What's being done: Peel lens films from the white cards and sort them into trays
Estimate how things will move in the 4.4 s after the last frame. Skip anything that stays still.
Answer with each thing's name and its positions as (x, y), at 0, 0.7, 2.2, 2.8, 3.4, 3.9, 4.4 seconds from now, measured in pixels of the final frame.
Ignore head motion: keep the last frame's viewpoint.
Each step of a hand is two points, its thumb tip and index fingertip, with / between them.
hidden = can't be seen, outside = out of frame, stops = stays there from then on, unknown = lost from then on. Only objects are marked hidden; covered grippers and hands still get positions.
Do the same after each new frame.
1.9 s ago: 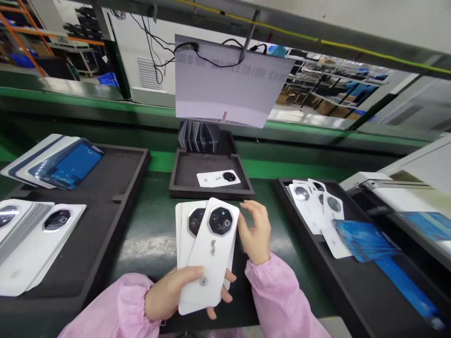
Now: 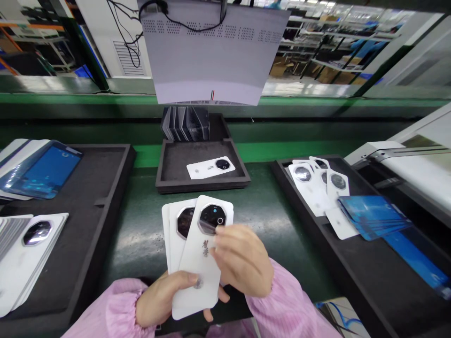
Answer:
stack of white phone back cards: (196, 253) (189, 264) (198, 255) (197, 256) (192, 269) (207, 264) (210, 259)
white phone back card with black lens: hidden hidden hidden hidden (244, 219) (201, 276) (208, 268)
left hand: (199, 275)/(221, 280) (185, 273)/(224, 294) (199, 265)/(217, 277) (200, 268)/(220, 276) (199, 289)/(224, 297) (211, 288)/(224, 305) (213, 286)/(222, 300)
right hand: (216, 259)/(212, 250) (223, 215)/(222, 212) (221, 287)/(207, 275) (215, 264)/(211, 252) (269, 196)/(265, 201) (220, 233)/(222, 229) (224, 233)/(224, 238)

